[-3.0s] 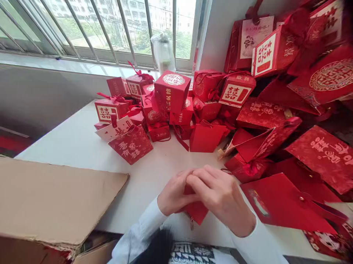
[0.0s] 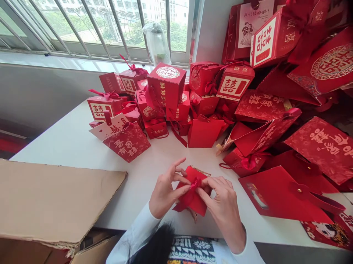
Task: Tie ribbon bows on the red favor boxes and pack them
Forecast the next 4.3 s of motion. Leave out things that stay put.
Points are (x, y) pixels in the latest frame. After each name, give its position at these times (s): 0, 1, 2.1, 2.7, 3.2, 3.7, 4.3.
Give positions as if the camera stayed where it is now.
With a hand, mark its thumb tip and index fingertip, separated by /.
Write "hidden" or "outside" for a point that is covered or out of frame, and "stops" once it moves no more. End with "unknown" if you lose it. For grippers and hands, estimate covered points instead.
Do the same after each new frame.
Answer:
left hand: (191, 184)/(185, 158) (189, 185)/(189, 160) (189, 182)/(186, 163) (183, 179)/(187, 172) (196, 186)/(200, 188) (179, 182)/(179, 177) (182, 173)/(183, 181)
right hand: (199, 184)/(201, 191) (197, 185)/(200, 184) (212, 183)/(206, 188) (209, 186)/(203, 183) (209, 184)/(205, 186) (210, 189)/(207, 178) (208, 183)/(204, 184)

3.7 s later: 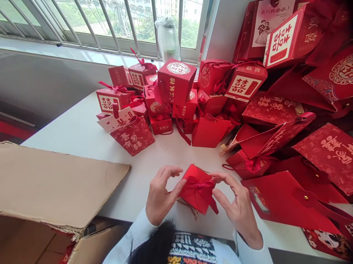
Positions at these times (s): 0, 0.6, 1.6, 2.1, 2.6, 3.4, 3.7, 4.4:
left hand: (182, 178)/(183, 173) (186, 170)/(187, 178) (190, 175)/(195, 171) (198, 179)/(201, 182) (200, 180)/(200, 180) (199, 181)/(199, 182) (200, 182)/(201, 179) (187, 183)/(187, 190)
right hand: (213, 187)/(210, 177) (212, 182)/(207, 183) (212, 178)/(209, 178) (212, 176)/(211, 177) (210, 179)/(211, 171) (211, 178)/(211, 180) (210, 174)/(210, 179) (205, 176)/(211, 185)

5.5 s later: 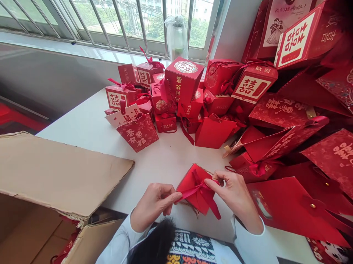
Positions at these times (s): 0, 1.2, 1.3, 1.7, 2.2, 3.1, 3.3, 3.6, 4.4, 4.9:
left hand: (184, 192)/(174, 207) (197, 174)/(190, 163) (199, 173)/(191, 172) (196, 171)/(197, 175) (196, 174)/(197, 178) (191, 172)/(194, 176) (191, 173)/(194, 176) (204, 183)/(196, 170) (196, 171)/(197, 174) (194, 172)/(198, 175)
right hand: (208, 179)/(219, 190) (209, 178)/(216, 182) (210, 177)/(214, 174) (209, 178)/(209, 171) (208, 179)/(214, 170) (208, 178)/(217, 172) stops

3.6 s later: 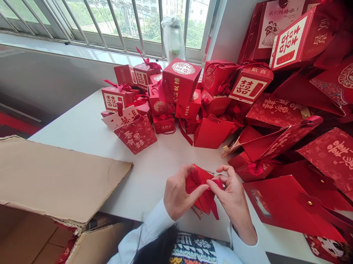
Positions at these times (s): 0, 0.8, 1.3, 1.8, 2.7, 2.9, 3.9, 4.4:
small red favor box with ribbon bow and gold rope handles: (202, 190) (203, 191) (202, 190) (202, 190) (202, 193) (204, 196) (207, 200) (204, 188)
left hand: (204, 184)/(196, 171) (196, 172)/(197, 175) (194, 174)/(198, 176) (193, 172)/(194, 171) (198, 166)/(194, 161) (192, 167)/(188, 159) (199, 203)/(228, 178) (182, 181)/(212, 161)
right hand: (209, 178)/(216, 173) (209, 179)/(215, 172) (209, 180)/(217, 174) (212, 177)/(218, 172) (215, 177)/(217, 169) (223, 175)/(226, 166) (222, 189)/(219, 178) (223, 175)/(213, 171)

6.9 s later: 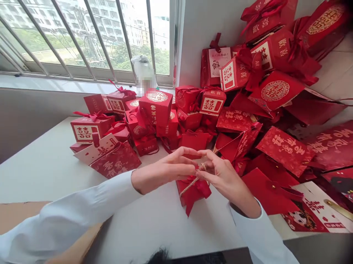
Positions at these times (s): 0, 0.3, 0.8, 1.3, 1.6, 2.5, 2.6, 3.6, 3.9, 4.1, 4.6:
small red favor box with ribbon bow and gold rope handles: (192, 189) (194, 193) (200, 191) (195, 182) (193, 181) (194, 183) (194, 181) (199, 190) (203, 191) (204, 190) (205, 185)
left hand: (197, 167)/(201, 158) (200, 175)/(198, 165) (196, 226)/(175, 169) (197, 205)/(172, 166) (193, 201)/(171, 165) (194, 206)/(176, 166) (189, 206)/(170, 169) (200, 169)/(200, 161) (202, 168)/(203, 159) (204, 170)/(205, 159) (200, 158)/(199, 152)
right hand: (197, 171)/(193, 158) (198, 168)/(198, 154) (205, 167)/(207, 149) (202, 164)/(204, 148) (202, 162)/(206, 146) (201, 163)/(204, 147) (201, 164)/(204, 148) (212, 168)/(203, 157) (213, 172)/(200, 158) (213, 174)/(199, 156) (228, 168)/(223, 148)

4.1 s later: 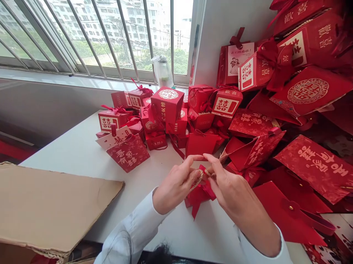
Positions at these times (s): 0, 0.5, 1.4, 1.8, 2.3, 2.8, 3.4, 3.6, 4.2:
small red favor box with ribbon bow and gold rope handles: (199, 191) (197, 185) (189, 178) (189, 180) (187, 179) (187, 180) (188, 180) (188, 180) (193, 182)
left hand: (203, 171)/(207, 160) (199, 157)/(201, 152) (177, 152)/(191, 154) (186, 159)/(191, 156) (164, 169)/(164, 163) (157, 171)/(157, 170) (159, 179)/(158, 178) (170, 180)/(171, 167) (196, 201)/(202, 159)
right hand: (214, 177)/(203, 156) (231, 173)/(227, 150) (192, 195)/(194, 160) (192, 195)/(194, 161) (209, 180)/(206, 171) (207, 178)/(210, 179) (215, 185)/(221, 177) (218, 189)/(217, 181) (214, 189)/(210, 186)

